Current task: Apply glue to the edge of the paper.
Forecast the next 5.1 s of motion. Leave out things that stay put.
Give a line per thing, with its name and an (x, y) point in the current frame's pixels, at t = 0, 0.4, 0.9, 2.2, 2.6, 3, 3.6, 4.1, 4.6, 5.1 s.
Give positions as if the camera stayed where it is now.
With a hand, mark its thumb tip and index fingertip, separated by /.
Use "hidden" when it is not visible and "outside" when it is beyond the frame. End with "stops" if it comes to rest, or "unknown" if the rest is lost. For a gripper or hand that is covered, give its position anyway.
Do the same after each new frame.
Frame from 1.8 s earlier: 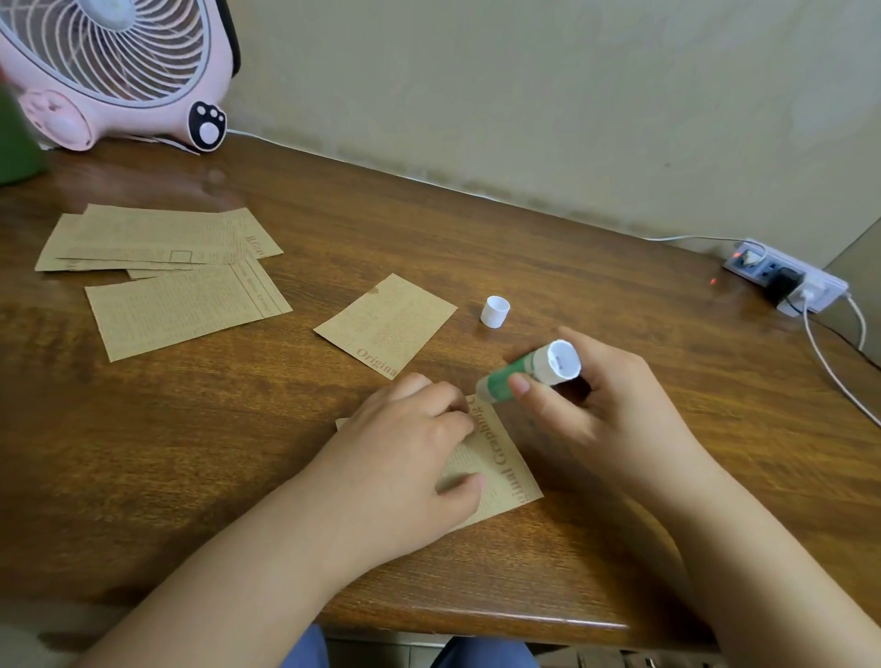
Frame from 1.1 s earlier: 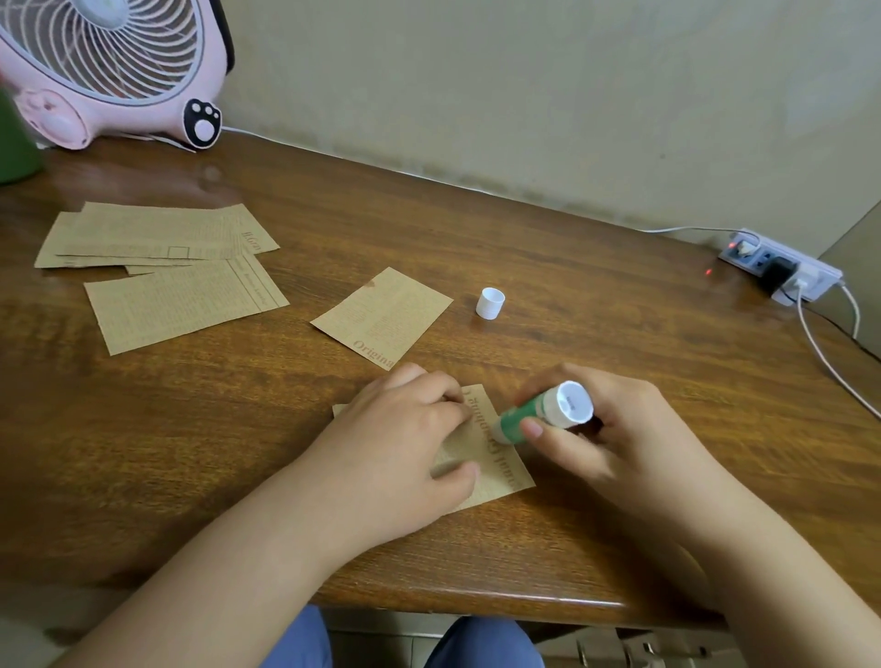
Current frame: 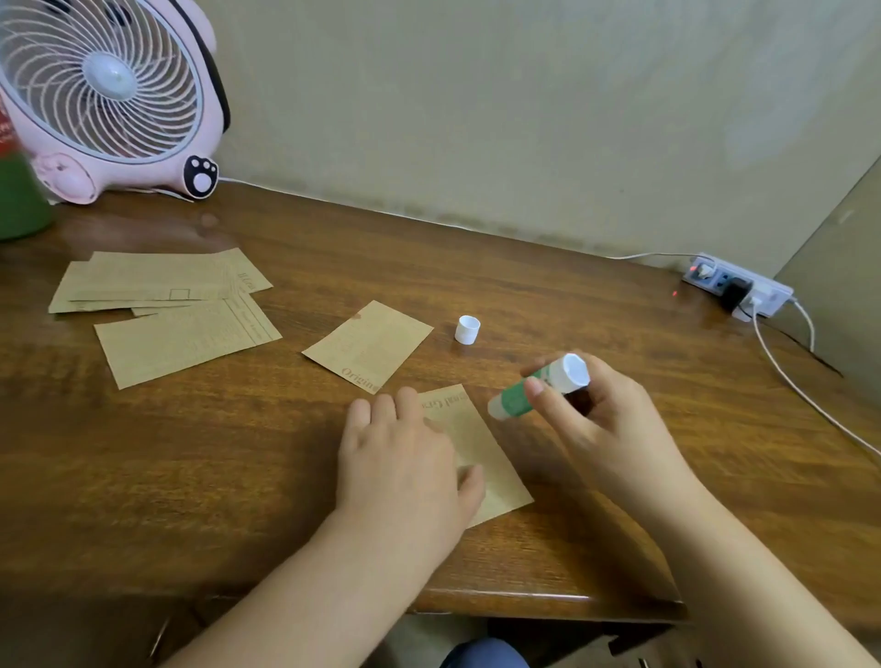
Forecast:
green and white glue stick: (537, 388) (482, 364) (482, 373) (548, 464) (535, 452) (595, 430) (537, 381) (539, 392) (562, 434) (571, 433)
brown paper printed 'Graphing': (468, 452) (477, 458) (474, 458) (469, 456) (467, 457) (474, 455) (502, 444) stops
left hand: (486, 443)/(425, 408) (495, 452)/(462, 426) (482, 463)/(444, 455) (478, 462)/(446, 450) (479, 461)/(446, 445) (486, 453)/(457, 412) (518, 445)/(506, 407) (521, 446)/(505, 411) (521, 448)/(501, 422) (520, 446)/(505, 409)
right hand: (525, 384)/(525, 384) (471, 372)/(483, 378) (472, 383)/(469, 380) (535, 479)/(522, 459) (522, 465)/(509, 449) (591, 445)/(573, 420) (522, 391)/(519, 386) (522, 407)/(518, 394) (551, 448)/(536, 428) (558, 448)/(543, 430)

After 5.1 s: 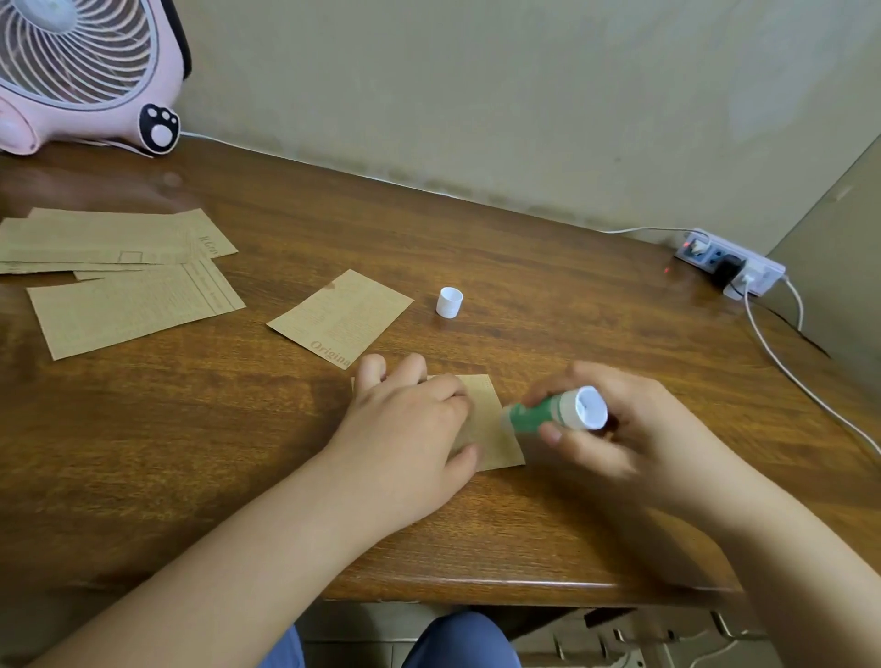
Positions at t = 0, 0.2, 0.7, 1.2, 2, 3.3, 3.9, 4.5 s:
green and white glue stick: (553, 413) (527, 386) (589, 396) (524, 384) (558, 451) (585, 395) (509, 357) (511, 357)
brown paper printed 'Graphing': (479, 424) (480, 427) (484, 452) (483, 465) (484, 468) (472, 429) (472, 435) (468, 437)
left hand: (499, 426)/(486, 387) (501, 424)/(489, 381) (472, 430)/(444, 448) (491, 424)/(491, 382) (487, 450)/(460, 436) (505, 430)/(435, 409) (435, 439)/(473, 430) (430, 424)/(476, 426)
right hand: (539, 430)/(524, 409) (514, 398)/(503, 381) (582, 409)/(569, 390) (508, 396)/(513, 390) (545, 469)/(527, 443) (574, 393)/(570, 391) (498, 363)/(497, 363) (498, 369)/(493, 361)

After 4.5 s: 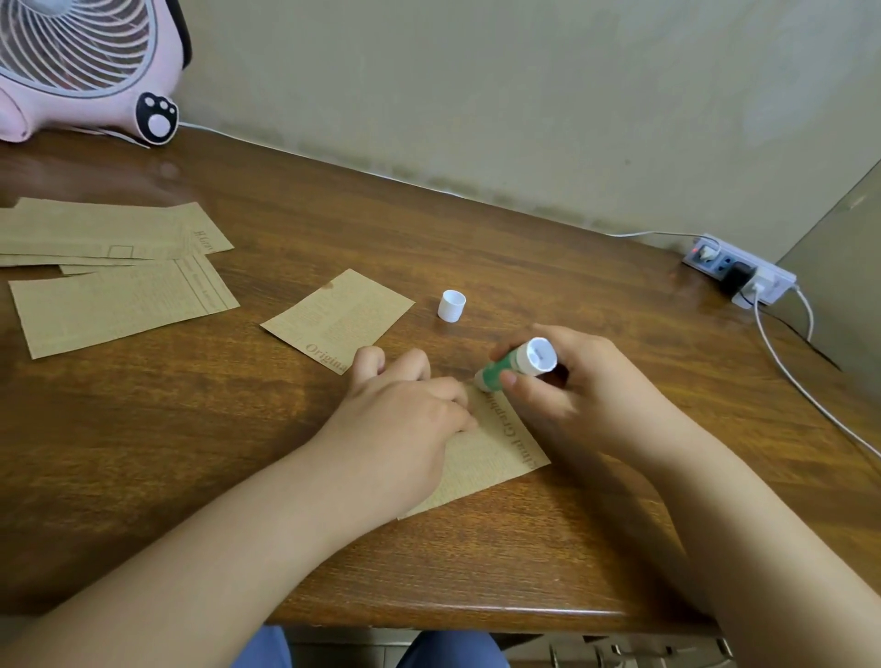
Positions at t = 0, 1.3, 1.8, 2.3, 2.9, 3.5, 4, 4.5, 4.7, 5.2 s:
green and white glue stick: (515, 366) (566, 456) (525, 401) (547, 442) (494, 378) (531, 446) (480, 380) (519, 451) (492, 413) (519, 407)
brown paper printed 'Graphing': (468, 449) (477, 442) (469, 450) (469, 447) (468, 451) (459, 446) (459, 447) (453, 447) (445, 447) (452, 446)
left hand: (428, 435)/(476, 437) (459, 436)/(472, 441) (452, 445)/(461, 446) (450, 442)/(457, 443) (450, 445)/(442, 460) (464, 426)/(459, 422) (440, 465)/(433, 473) (456, 439)/(463, 419) (451, 450)/(437, 423) (443, 451)/(452, 423)
right hand: (501, 379)/(496, 371) (551, 472)/(537, 444) (508, 416)/(499, 400) (536, 456)/(520, 434) (477, 394)/(474, 385) (517, 463)/(503, 442) (463, 394)/(460, 385) (506, 468)/(491, 446) (472, 429)/(466, 417) (507, 415)/(494, 400)

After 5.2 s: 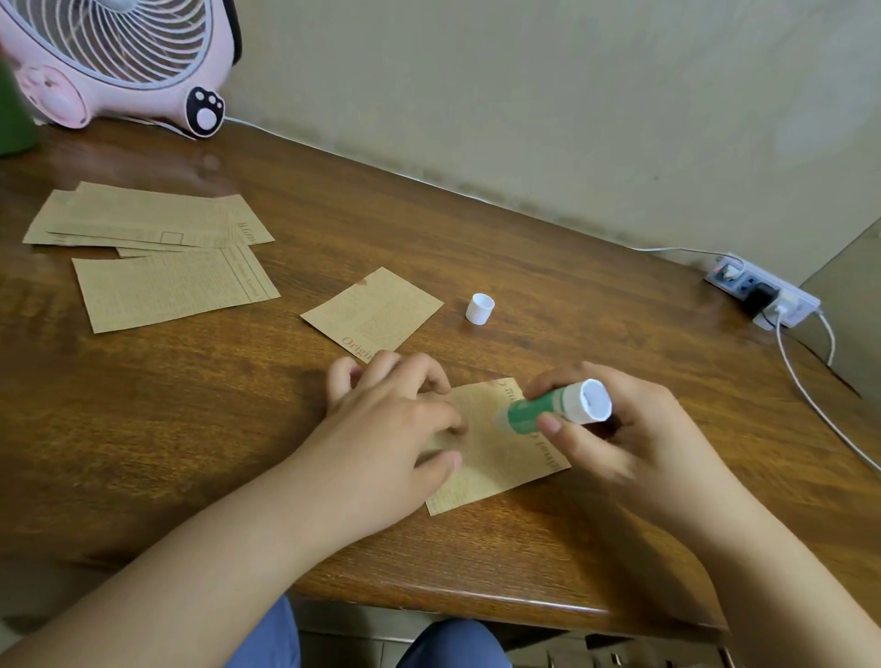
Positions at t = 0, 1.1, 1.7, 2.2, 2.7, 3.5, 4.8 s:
green and white glue stick: (553, 409) (570, 424) (452, 382) (514, 378) (528, 394) (540, 406) (489, 442)
brown paper printed 'Graphing': (482, 443) (475, 451) (447, 447) (460, 446) (460, 449) (461, 449) (445, 448)
left hand: (475, 447)/(481, 422) (454, 468)/(447, 387) (451, 506)/(431, 375) (450, 509)/(430, 379) stops
right hand: (542, 415)/(529, 401) (562, 438)/(543, 415) (434, 374)/(448, 389) (497, 361)/(507, 387) (510, 382)/(520, 399) (523, 394)/(531, 410) (471, 428)/(477, 444)

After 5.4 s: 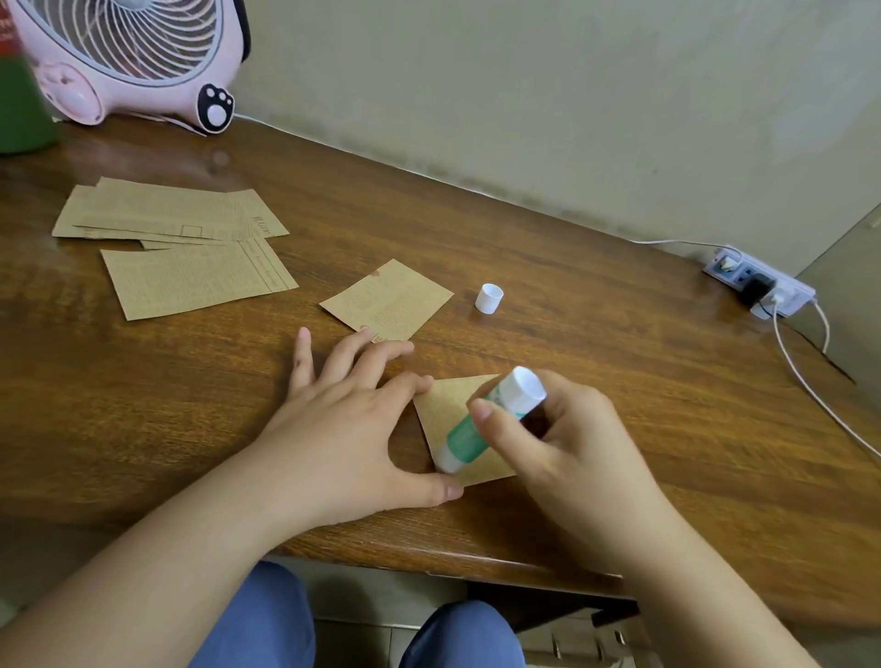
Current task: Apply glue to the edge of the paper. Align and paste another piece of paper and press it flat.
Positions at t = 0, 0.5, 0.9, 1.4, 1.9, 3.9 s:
green and white glue stick: (487, 423) (593, 418) (620, 323) (598, 315) (602, 325) (595, 329)
brown paper printed 'Graphing': (461, 413) (493, 424) (502, 406) (502, 406) (502, 406) hidden
brown paper printed 'Origina': (387, 300) (387, 300) (387, 300) (387, 300) (413, 302) (476, 409)
left hand: (470, 487)/(445, 365) (469, 488)/(446, 366) (476, 474)/(454, 359) (388, 308)/(391, 307) (388, 315)/(347, 289) unknown
right hand: (468, 407)/(477, 425) (588, 401)/(579, 413) (620, 328)/(612, 320) (579, 331)/(601, 306) (568, 340)/(593, 311) (512, 409)/(512, 437)

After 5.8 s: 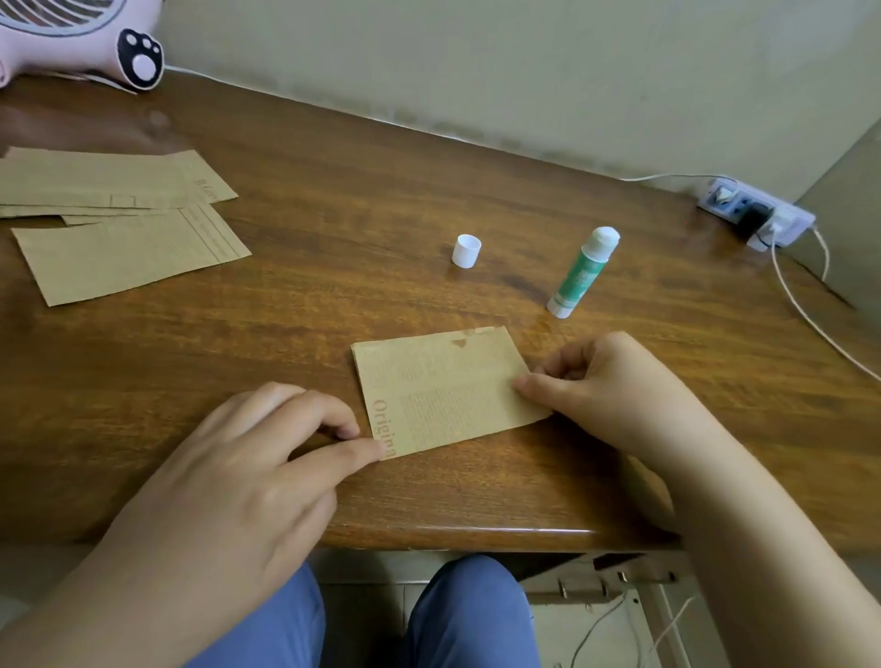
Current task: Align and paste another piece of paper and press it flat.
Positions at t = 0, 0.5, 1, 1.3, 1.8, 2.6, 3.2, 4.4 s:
brown paper printed 'Origina': (446, 387) (443, 387) (439, 388) (437, 388) (423, 382) (427, 384) (407, 395) (431, 390)

